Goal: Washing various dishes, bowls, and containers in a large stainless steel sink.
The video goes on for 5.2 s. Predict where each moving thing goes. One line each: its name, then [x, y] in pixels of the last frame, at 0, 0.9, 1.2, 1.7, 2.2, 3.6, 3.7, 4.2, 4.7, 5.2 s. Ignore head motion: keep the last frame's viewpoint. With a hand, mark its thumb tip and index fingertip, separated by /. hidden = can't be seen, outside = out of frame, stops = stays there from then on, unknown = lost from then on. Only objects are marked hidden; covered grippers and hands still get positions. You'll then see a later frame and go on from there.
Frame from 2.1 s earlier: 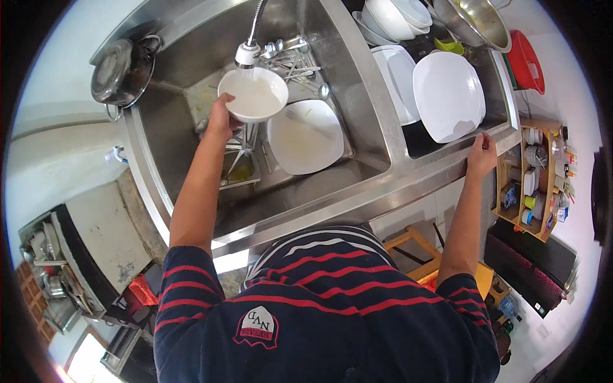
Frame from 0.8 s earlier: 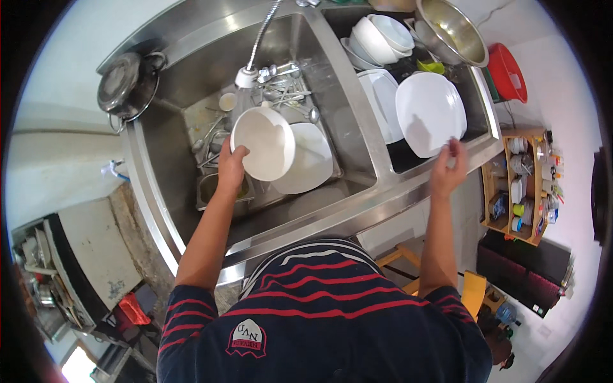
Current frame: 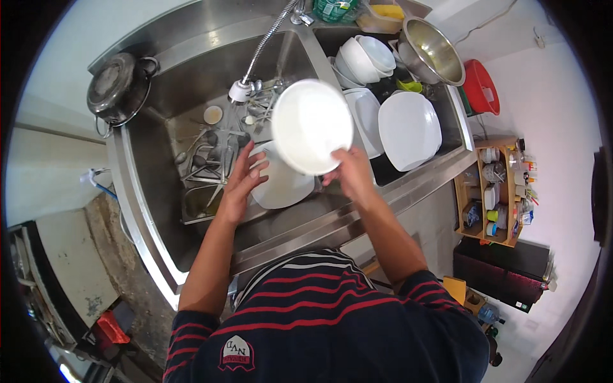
large white bowl: [312, 126] [388, 42] [393, 47] [391, 48] [387, 51] stops
white square plate: [281, 180] [281, 180] [281, 180] [281, 180] [283, 168] [250, 141] [242, 134] [216, 152] [216, 141] [220, 135]
left hand: [256, 169]/[254, 144] [277, 188]/[270, 172] [278, 190]/[273, 174] [271, 186]/[265, 173] [250, 163]/[244, 153] [218, 152]/[218, 143] [213, 148]/[212, 140] [199, 155]/[200, 150] [204, 147]/[209, 142] [213, 145]/[219, 142]
right hand: [336, 146]/[329, 142] [389, 61]/[385, 59] [397, 61]/[393, 61] [397, 58]/[390, 62] [408, 79]/[414, 82] [375, 192]/[379, 179] [370, 189]/[373, 177] [242, 161]/[242, 142] [212, 134]/[217, 110] [254, 166]/[246, 157]

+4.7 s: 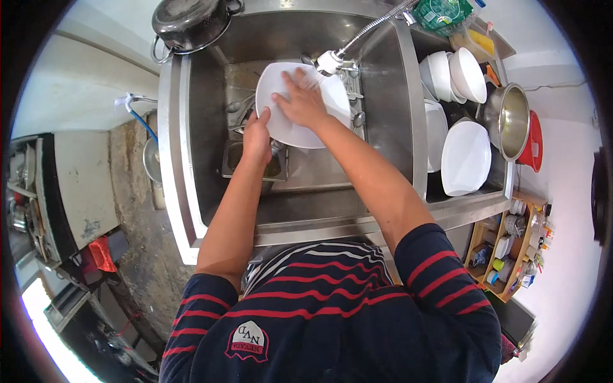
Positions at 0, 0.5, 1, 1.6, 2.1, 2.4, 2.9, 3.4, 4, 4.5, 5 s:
white square plate: [303, 105] [312, 99] [321, 108] [314, 104] [293, 108] [300, 110] [303, 113] [298, 116] [417, 143] [469, 159] [472, 163]
left hand: [266, 105]/[271, 101] [275, 106]/[281, 104] [297, 109]/[300, 114] [292, 93]/[295, 94] [263, 108]/[267, 106] [271, 109]/[276, 108] [279, 108]/[282, 108] [268, 110]/[270, 108] [258, 103]/[267, 110] [246, 101]/[253, 104] [229, 111]/[228, 109]
right hand: [277, 94]/[288, 72] [315, 141]/[310, 130] [331, 124]/[328, 116] [299, 97]/[302, 80] [301, 116]/[312, 91] [290, 100]/[298, 77] [314, 96]/[324, 80] [330, 133]/[327, 112] [436, 177]/[432, 171] [462, 175]/[459, 167] [451, 181]/[446, 176]

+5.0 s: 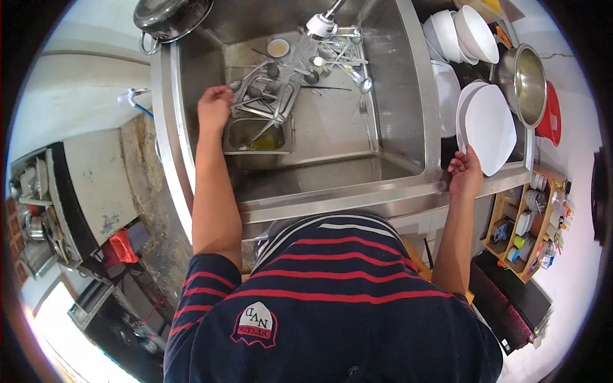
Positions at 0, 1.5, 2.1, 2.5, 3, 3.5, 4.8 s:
rectangular steel food pan: [257, 136] [277, 123] [288, 82] [271, 83] [277, 65] [288, 58] [304, 83]
metal spoon: hidden [301, 100] [342, 58] [335, 70] [340, 72] [336, 80] [335, 120]
left hand: [228, 89]/[228, 87] [250, 105]/[253, 84] [260, 69]/[257, 55] [241, 64]/[241, 48] [247, 51]/[248, 30] [255, 57]/[249, 38] [275, 75]/[275, 63]
right hand: [467, 148]/[463, 143] [317, 93]/[325, 87] [370, 65]/[372, 69] [364, 67]/[367, 72] [363, 67]/[365, 71] [361, 70]/[364, 73] [353, 98]/[353, 98]

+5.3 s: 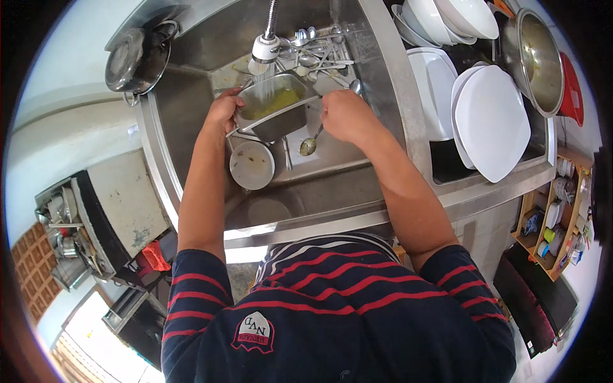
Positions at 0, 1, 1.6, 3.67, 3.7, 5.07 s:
rectangular steel food pan: [274, 105] [251, 98] [199, 97] [259, 62] [262, 63] [360, 99]
metal spoon: [313, 139] [316, 127] [283, 94] [319, 93] [321, 92] hidden
left hand: [242, 99]/[242, 86] [222, 89]/[217, 68] [195, 107]/[186, 85] [229, 70]/[216, 54] [232, 68]/[220, 53] [303, 102]/[304, 61]
right hand: [327, 112]/[329, 110] [333, 107]/[335, 104] [303, 84]/[303, 90] [338, 82]/[341, 81] [339, 82]/[343, 81] [337, 115]/[337, 109]

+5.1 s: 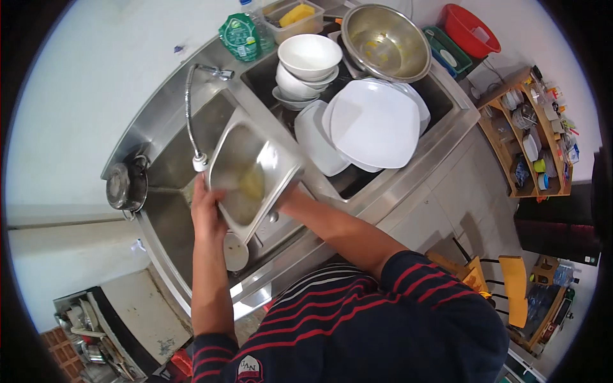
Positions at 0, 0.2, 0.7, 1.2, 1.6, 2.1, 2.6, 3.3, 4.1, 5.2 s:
rectangular steel food pan: [251, 174] [324, 83] [376, 43] [385, 46] stops
metal spoon: hidden hidden [388, 169] [356, 166] [265, 223] [269, 234] stops
small white bowl: [236, 253] [236, 253] [236, 253] [236, 253] [236, 253] [236, 253] [232, 245] [212, 194] [224, 185] [216, 192]
left hand: [221, 191]/[215, 167] [278, 93]/[263, 72] [354, 31]/[342, 20] [352, 31]/[346, 27] [176, 218]/[176, 210] [190, 277]/[189, 272] [190, 274]/[189, 269] [205, 199]/[216, 194] [204, 180]/[219, 181] [202, 190]/[206, 188]
right hand: [268, 191]/[267, 187] [287, 211]/[286, 206] [405, 180]/[402, 178] [390, 164]/[386, 165] [272, 206]/[273, 204] [264, 227]/[269, 220] [244, 233]/[250, 234] [230, 194]/[236, 200] [246, 238]/[249, 226] [250, 217]/[252, 212]

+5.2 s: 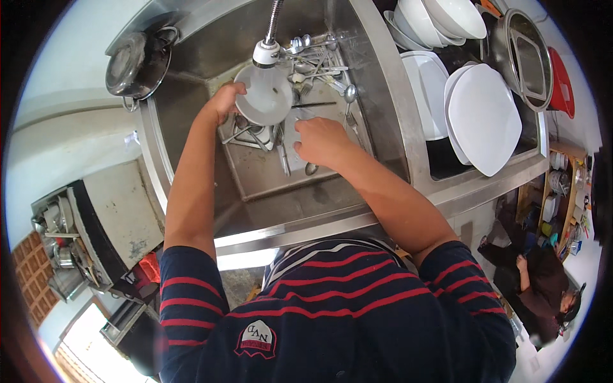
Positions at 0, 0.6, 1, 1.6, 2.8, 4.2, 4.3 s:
small white bowl: [263, 95] [284, 72] [276, 95] [268, 138] [471, 4] [357, 7] [357, 7]
left hand: [245, 86]/[250, 85] [261, 75]/[261, 67] [264, 91]/[265, 71] [249, 149]/[256, 116] [232, 148]/[226, 134] [187, 143]/[188, 139] [187, 144]/[188, 139]
right hand: [303, 142]/[306, 136] [296, 145]/[304, 136] [292, 148]/[300, 137] [297, 125]/[300, 110] [477, 21]/[470, 23] [286, 116]/[289, 122] [283, 115]/[286, 119]

